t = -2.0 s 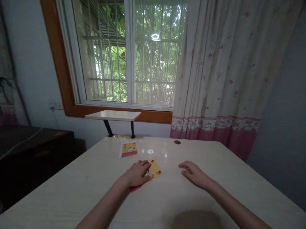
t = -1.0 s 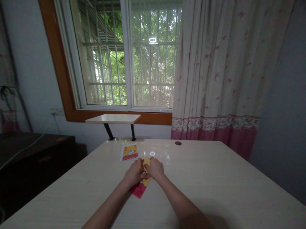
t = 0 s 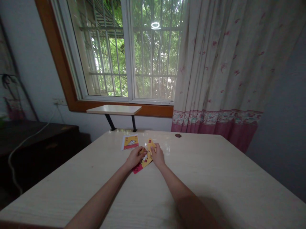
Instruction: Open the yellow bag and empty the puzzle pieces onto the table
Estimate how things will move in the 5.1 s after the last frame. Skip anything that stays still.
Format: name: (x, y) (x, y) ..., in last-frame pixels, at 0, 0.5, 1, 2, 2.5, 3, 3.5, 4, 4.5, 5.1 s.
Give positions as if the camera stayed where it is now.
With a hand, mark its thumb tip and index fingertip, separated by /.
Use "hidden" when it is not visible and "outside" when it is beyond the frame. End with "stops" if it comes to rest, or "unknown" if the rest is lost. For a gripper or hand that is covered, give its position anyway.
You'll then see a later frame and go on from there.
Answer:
yellow and pink jigsaw puzzle: (145, 157) (143, 161) (143, 160) (142, 161) (141, 162) (139, 163) (140, 161) (138, 165) (138, 164) (141, 158)
left hand: (146, 152)/(144, 154) (145, 149)/(145, 148) (145, 147)/(143, 150) (145, 150)/(145, 152) (143, 155)/(142, 154) (138, 172)/(133, 159) (139, 168)/(133, 156) (135, 169)/(130, 161) (134, 160)/(129, 163) (141, 159)/(139, 159)
right hand: (152, 147)/(152, 146) (147, 151)/(146, 150) (150, 150)/(147, 148) (146, 151)/(146, 151) (148, 150)/(148, 153) (143, 159)/(145, 155) (146, 155)/(147, 156) (137, 170)/(139, 161) (138, 171)/(140, 162) (143, 161)/(143, 155)

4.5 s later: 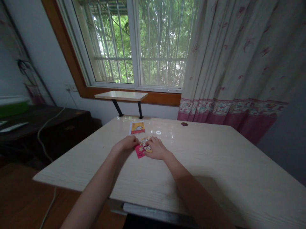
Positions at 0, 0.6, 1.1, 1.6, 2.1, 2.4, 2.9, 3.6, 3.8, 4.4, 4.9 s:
yellow and pink jigsaw puzzle: (143, 148) (147, 142) (149, 142) (150, 141) (151, 141) (151, 142) (150, 144) stops
left hand: (140, 143)/(135, 146) (147, 143)/(145, 143) (151, 137)/(148, 137) (152, 137)/(150, 136) (151, 136)/(149, 135) (152, 137)/(149, 136) (151, 136)/(149, 136) (152, 137)/(149, 136) (152, 137)/(149, 135) (152, 139)/(151, 137) (152, 138)/(151, 137)
right hand: (144, 153)/(146, 146) (148, 145)/(148, 139) (153, 137)/(152, 136) (152, 138)/(153, 134) (154, 134)/(152, 138) (153, 135)/(152, 138) (152, 138)/(151, 136) (153, 137)/(152, 134) (153, 137)/(153, 134) (154, 137)/(153, 135) (154, 135)/(152, 137)

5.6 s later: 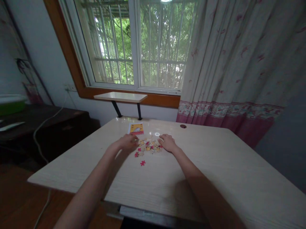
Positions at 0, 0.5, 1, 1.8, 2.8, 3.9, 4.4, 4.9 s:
yellow and pink jigsaw puzzle: (148, 147) (148, 147) (150, 147) (150, 146) (144, 146) (127, 149) (131, 149) (131, 149)
left hand: (139, 144)/(139, 140) (139, 163)/(139, 142) (152, 151)/(149, 141) (147, 148)/(148, 146) (133, 137)/(135, 135) unknown
right hand: (158, 140)/(159, 138) (164, 148)/(160, 145) (157, 138)/(152, 134) (155, 142)/(153, 141) (145, 151)/(149, 136) (121, 153)/(126, 147) (139, 140)/(138, 138) (187, 145)/(185, 145)

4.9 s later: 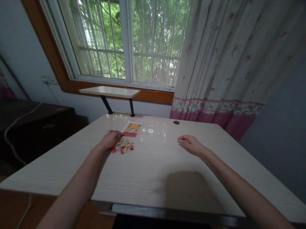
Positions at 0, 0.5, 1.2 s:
left hand: (118, 138)/(123, 136) (154, 142)/(156, 140) (166, 149)/(162, 139)
right hand: (179, 141)/(177, 141) (185, 146)/(182, 141) (183, 149)/(183, 140)

